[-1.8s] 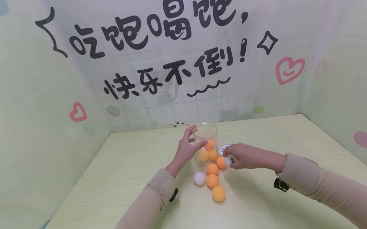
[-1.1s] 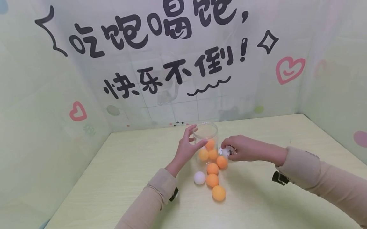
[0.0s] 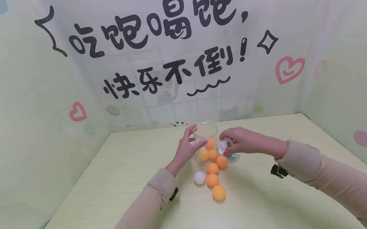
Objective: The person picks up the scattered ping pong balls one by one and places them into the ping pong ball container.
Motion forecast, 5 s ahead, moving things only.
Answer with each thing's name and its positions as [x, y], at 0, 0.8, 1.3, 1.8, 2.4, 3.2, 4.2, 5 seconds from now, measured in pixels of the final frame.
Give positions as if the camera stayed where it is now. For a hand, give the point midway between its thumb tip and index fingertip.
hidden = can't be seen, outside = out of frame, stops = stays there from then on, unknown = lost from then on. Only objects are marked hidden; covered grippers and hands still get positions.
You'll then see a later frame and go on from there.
white ping pong ball with black print: [224, 144] [220, 132] [216, 127] [210, 128] [200, 142] stops
light orange ping pong ball: [219, 193] [219, 193] [219, 193] [219, 193] [219, 193] [219, 192] [227, 193] [229, 175]
right hand: [218, 146] [213, 133] [208, 129] [202, 128] [204, 129] [216, 192] [220, 196] [223, 177]

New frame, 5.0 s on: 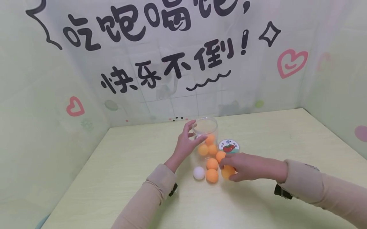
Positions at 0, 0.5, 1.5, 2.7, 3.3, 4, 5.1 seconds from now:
light orange ping pong ball: [228, 172] [226, 158] [220, 129] [211, 121] [209, 144] stops
right hand: [223, 174] [220, 160] [212, 132] [204, 122] [205, 122] [214, 130] [216, 155]

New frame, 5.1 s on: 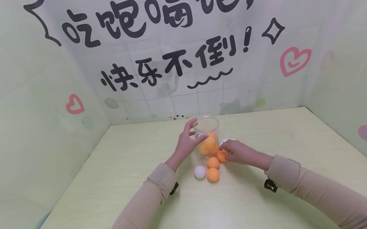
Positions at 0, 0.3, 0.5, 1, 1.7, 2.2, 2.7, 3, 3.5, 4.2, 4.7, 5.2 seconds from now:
orange ping pong ball: [222, 156] [223, 156] [223, 156] [223, 156] [225, 153] [229, 143] [228, 125] [224, 120] [215, 119] [208, 129] stops
right hand: [218, 154] [217, 156] [217, 157] [216, 157] [218, 154] [221, 145] [222, 127] [218, 122] [209, 120] [207, 122] [207, 126] [206, 129]

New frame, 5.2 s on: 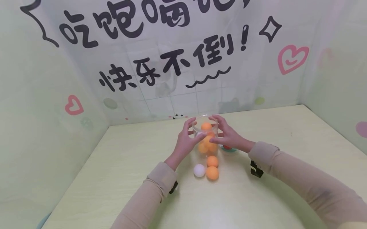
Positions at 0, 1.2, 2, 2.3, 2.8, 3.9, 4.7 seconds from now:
white ping pong ball: [199, 170] [199, 170] [199, 170] [199, 172] [193, 173] [186, 143] [188, 124]
left hand: [196, 125] [194, 124] [194, 159] [195, 171] [190, 172] [184, 141] [186, 121]

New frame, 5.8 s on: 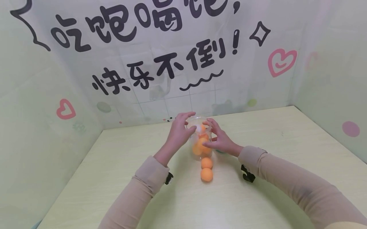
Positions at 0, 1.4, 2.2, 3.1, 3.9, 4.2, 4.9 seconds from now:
orange ping pong ball: [206, 175] [206, 176] [201, 178] [195, 160] [191, 136] [186, 127] [190, 117]
left hand: [190, 119] [203, 177] [199, 178] [194, 160] [190, 135] [183, 125] [188, 117]

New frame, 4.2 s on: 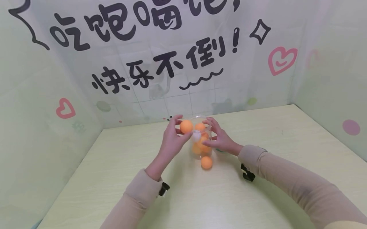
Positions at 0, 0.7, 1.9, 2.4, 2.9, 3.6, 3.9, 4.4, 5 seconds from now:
orange ping pong ball: [186, 127] [190, 116] [205, 128] stops
orange ping pong ball: [206, 163] [206, 163] [206, 163] [206, 163] [207, 163] [200, 166] [198, 167] [198, 168] [192, 155]
left hand: [183, 124] [187, 116] [191, 121] [196, 147] [203, 165] [199, 166] [196, 169] [196, 170] [191, 154]

